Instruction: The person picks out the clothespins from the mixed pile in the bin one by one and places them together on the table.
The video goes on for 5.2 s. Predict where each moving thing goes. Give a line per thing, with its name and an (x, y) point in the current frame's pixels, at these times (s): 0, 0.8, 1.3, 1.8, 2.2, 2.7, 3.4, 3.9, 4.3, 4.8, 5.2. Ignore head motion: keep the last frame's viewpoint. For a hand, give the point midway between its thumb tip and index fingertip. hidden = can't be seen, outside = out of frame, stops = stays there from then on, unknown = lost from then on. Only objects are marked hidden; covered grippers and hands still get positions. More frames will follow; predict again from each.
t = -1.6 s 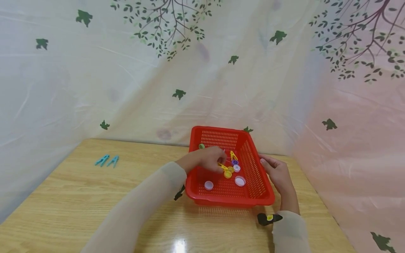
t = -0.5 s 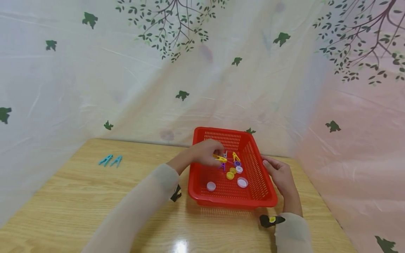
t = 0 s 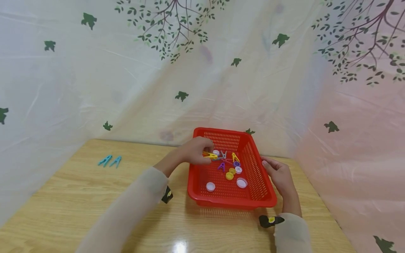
yellow clothespin: (211, 155) (189, 149) (170, 149) (153, 151) (142, 151) (129, 150) (127, 156) (128, 161) stops
left hand: (211, 158) (190, 151) (171, 151) (154, 153) (144, 153) (133, 152) (130, 158) (130, 163) stops

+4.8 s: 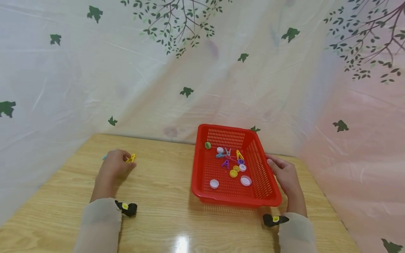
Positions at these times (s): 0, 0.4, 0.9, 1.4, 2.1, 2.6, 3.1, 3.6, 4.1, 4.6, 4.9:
left hand: (134, 161) (133, 161) (133, 159) (142, 150) (167, 139) (188, 138) (205, 146) (219, 157) (224, 161) (226, 162) (228, 163)

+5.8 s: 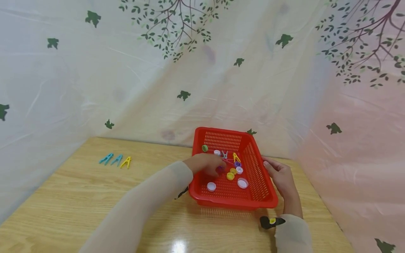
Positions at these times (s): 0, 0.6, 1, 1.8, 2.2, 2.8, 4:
purple clothespin: (221, 169) (220, 170) (220, 171) (223, 170) (226, 164) (224, 154) (202, 147)
left hand: (222, 176) (221, 174) (220, 175) (224, 173) (227, 167) (227, 159) (202, 149)

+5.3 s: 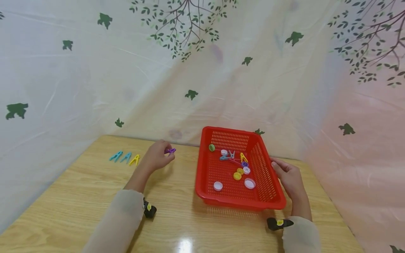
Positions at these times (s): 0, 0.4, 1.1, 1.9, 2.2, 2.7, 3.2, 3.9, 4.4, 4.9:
purple clothespin: (171, 150) (164, 150) (152, 153) (148, 161) stops
left hand: (173, 154) (165, 153) (154, 155) (151, 161) (151, 164) (150, 166) (149, 164) (150, 161) (159, 153) (172, 137)

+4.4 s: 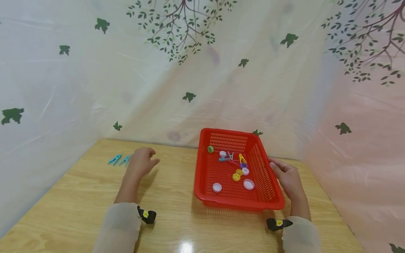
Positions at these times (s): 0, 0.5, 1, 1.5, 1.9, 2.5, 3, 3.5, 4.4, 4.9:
left hand: (158, 156) (170, 139) (193, 124) (214, 127) (229, 132) (243, 140) (242, 147) (239, 156) (237, 164) (237, 167)

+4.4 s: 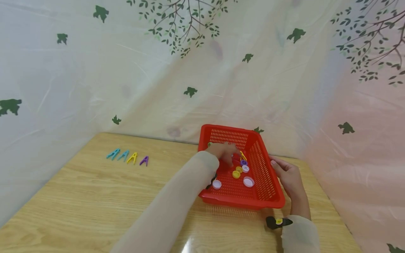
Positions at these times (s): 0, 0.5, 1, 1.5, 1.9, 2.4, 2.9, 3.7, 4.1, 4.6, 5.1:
yellow clothespin: (243, 155) (243, 155) (243, 158) (242, 159) (236, 162) (233, 163) (234, 169) stops
left hand: (238, 161) (237, 164) (238, 164) (238, 164) (238, 162) (235, 161) (237, 165) (238, 167) (235, 159) (230, 159) (229, 160)

